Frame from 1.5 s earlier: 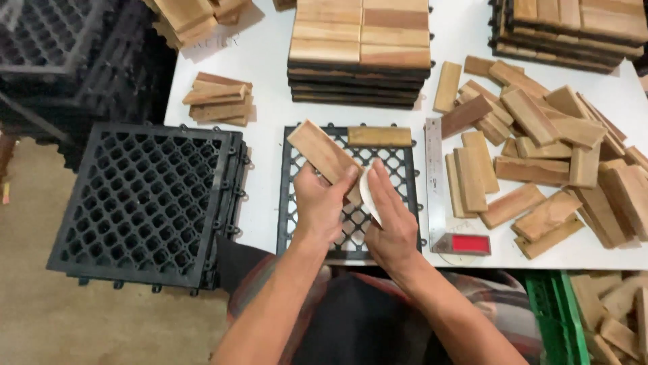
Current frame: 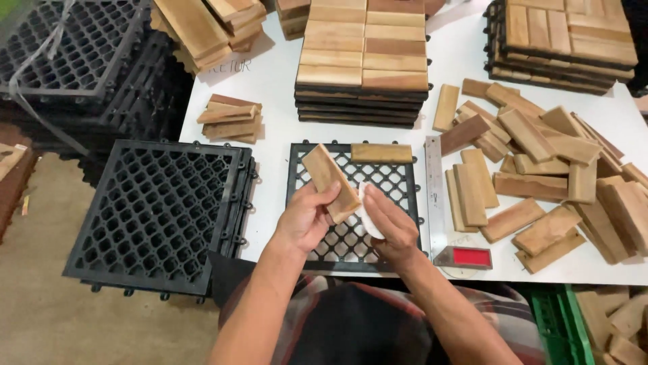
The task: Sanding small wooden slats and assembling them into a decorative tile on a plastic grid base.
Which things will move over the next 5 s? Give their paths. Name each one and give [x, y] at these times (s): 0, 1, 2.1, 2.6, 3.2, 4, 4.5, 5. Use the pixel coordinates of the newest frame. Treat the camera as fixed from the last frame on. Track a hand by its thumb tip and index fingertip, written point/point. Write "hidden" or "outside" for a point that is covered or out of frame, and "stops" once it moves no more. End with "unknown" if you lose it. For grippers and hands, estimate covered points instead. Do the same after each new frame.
light wooden slat: [331, 184] [318, 167] [319, 169] [332, 172] [344, 170] [344, 169] [344, 167] [361, 173]
round sandpaper disc: [370, 212] [380, 198] [380, 190] [471, 199] [423, 180] [388, 191] [460, 192] [472, 210]
left hand: [340, 184]/[338, 176] [337, 175]/[326, 162] [336, 171]/[328, 164] [352, 176]/[343, 168] [367, 184]/[356, 171] [363, 169]/[352, 161] [369, 179]/[360, 161] [382, 189]/[376, 173]
right hand: [368, 218]/[359, 199] [383, 195]/[370, 177] [383, 194]/[374, 168] [467, 205]/[486, 179] [425, 188]/[424, 169] [400, 203]/[391, 176] [455, 215]/[462, 183] [402, 204]/[400, 194]

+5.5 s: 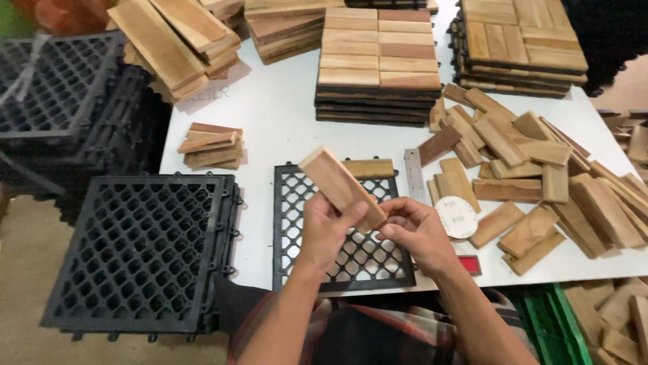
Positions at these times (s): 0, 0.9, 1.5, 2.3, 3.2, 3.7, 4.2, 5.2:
light wooden slat: [343, 190] [368, 184] [363, 183] [366, 178] [371, 188] stops
brown wooden slat: [507, 190] [507, 190] [507, 190] [507, 190] [501, 192] [512, 184] [429, 178] [373, 188]
left hand: [367, 205]/[356, 189] [354, 199]/[337, 180] [348, 200]/[327, 177] [364, 190]/[354, 165] [447, 206]/[441, 190] [481, 191]/[479, 189] [374, 174]/[368, 146] [361, 186]/[367, 182]
right hand: [379, 228]/[377, 207] [384, 200]/[388, 177] [378, 200]/[390, 182] [361, 187]/[372, 164] [497, 198]/[496, 191] [508, 198]/[515, 186] [421, 197]/[436, 170] [362, 228]/[390, 198]

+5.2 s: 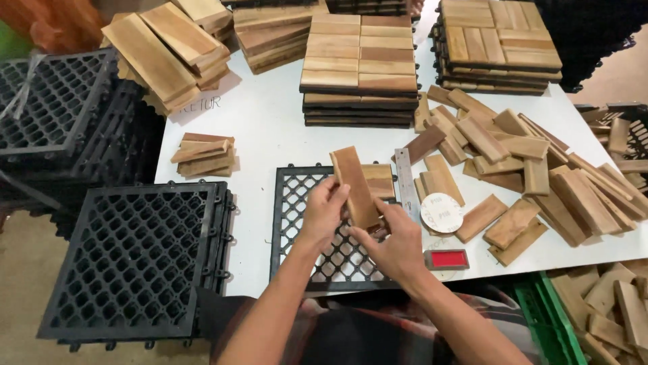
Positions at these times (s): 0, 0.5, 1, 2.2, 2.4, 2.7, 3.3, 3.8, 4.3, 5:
brown wooden slat: [355, 188] [353, 220] [345, 221] [354, 231] [345, 223] [344, 217] [357, 221] [354, 220] [360, 232] [345, 226]
round sandpaper disc: [441, 213] [441, 213] [441, 212] [373, 199] [367, 211] [370, 203] [384, 188] [377, 206] [370, 220] [445, 206]
left hand: [348, 187]/[353, 183] [362, 226]/[364, 206] [349, 216]/[348, 212] [351, 240]/[357, 244] [349, 235]/[346, 238] [339, 231]/[346, 225] [351, 233]/[349, 235] [348, 237]/[350, 236] [357, 251]/[351, 252] [350, 213]/[362, 229]
right hand: [350, 228]/[376, 198] [368, 210]/[377, 190] [428, 221]/[453, 198] [353, 172]/[367, 191] [349, 170]/[354, 198] [352, 164]/[352, 192] [378, 155]/[385, 178] [361, 163]/[361, 194] [340, 191]/[359, 212] [435, 196]/[464, 186]

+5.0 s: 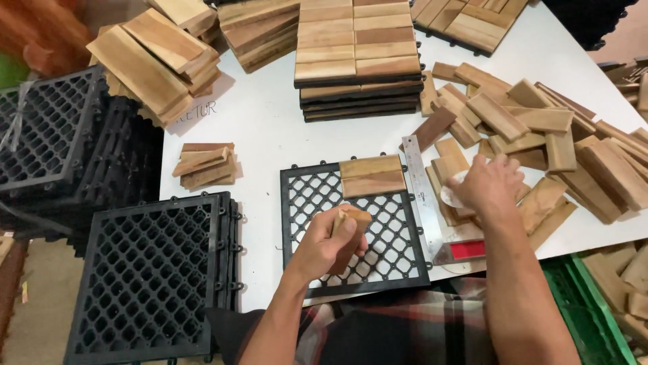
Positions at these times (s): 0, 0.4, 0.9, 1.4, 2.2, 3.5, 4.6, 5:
brown wooden slat: [348, 238] [342, 203] [350, 203] [351, 200] [353, 207] [341, 205] [423, 226] [402, 222]
round sandpaper disc: [460, 192] [463, 195] [463, 195] [463, 195] [445, 172] [373, 180] [461, 210] [441, 215]
left hand: [356, 215]/[371, 229] [302, 183]/[336, 168] [310, 183]/[316, 179] [314, 185]/[317, 167] [358, 201]/[350, 204] [350, 206]/[344, 199] [436, 232]/[427, 218] [414, 228]/[406, 214]
right hand: [448, 181]/[478, 167] [328, 235]/[351, 182] [343, 226]/[357, 193] [342, 223]/[362, 191] [452, 177]/[439, 157] [393, 189]/[371, 169] [469, 217]/[447, 193] [451, 214]/[430, 194]

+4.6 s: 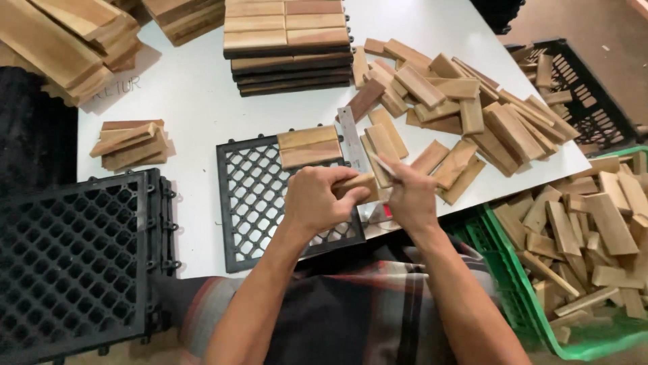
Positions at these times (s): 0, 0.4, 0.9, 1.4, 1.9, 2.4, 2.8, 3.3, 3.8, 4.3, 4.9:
brown wooden slat: [355, 188] [335, 184] [316, 186] [318, 186] [279, 173] [265, 172] [269, 171] [248, 163] [256, 167] [258, 165] [253, 170]
round sandpaper disc: [386, 168] [366, 172] [356, 167] [314, 157] [325, 185] [342, 178] [291, 183] [290, 189] [279, 183] [294, 178] [275, 202]
left hand: [367, 192]/[359, 180] [346, 188]/[338, 176] [317, 164]/[310, 137] [307, 152]/[301, 134] [258, 147]/[248, 138] [236, 152]/[225, 151] [249, 153]/[229, 173] [236, 145]/[242, 153] [247, 150]/[253, 157] [245, 150]/[252, 157] [242, 160]/[250, 164]
right hand: [399, 179]/[378, 158] [382, 176]/[362, 158] [367, 174]/[362, 163] [325, 169]/[314, 141] [343, 190]/[326, 185] [357, 187]/[348, 175] [314, 199]/[296, 174] [319, 201]/[302, 183] [314, 193]/[293, 178] [327, 189]/[310, 172] [313, 209]/[288, 195]

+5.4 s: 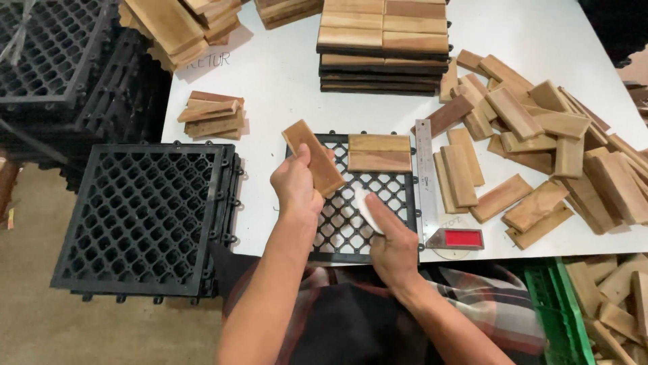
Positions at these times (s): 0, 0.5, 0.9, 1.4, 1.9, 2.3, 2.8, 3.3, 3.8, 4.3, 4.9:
brown wooden slat: [314, 158] [329, 161] [324, 159] [330, 157] [331, 158] [343, 160] [355, 165] [385, 191] [381, 180] [377, 179] [375, 177]
round sandpaper disc: [369, 210] [387, 195] [373, 212] [381, 206] [394, 199] [447, 194] [443, 201] stops
left hand: [308, 141]/[310, 145] [325, 145]/[326, 151] [319, 144]/[321, 150] [321, 144]/[324, 146] [322, 144]/[329, 150] [337, 147]/[337, 153] [356, 154]/[354, 156] [367, 193]/[350, 169] [362, 189]/[350, 163] [361, 192]/[346, 163] [378, 170]/[368, 142]
right hand: [387, 224]/[366, 200] [399, 208]/[389, 179] [389, 222]/[368, 202] [393, 214]/[379, 192] [401, 206]/[395, 189] [449, 220]/[454, 183] [377, 204]/[374, 192] [402, 207]/[416, 185] [402, 198]/[414, 177] [396, 196]/[408, 180] [368, 191]/[383, 158]

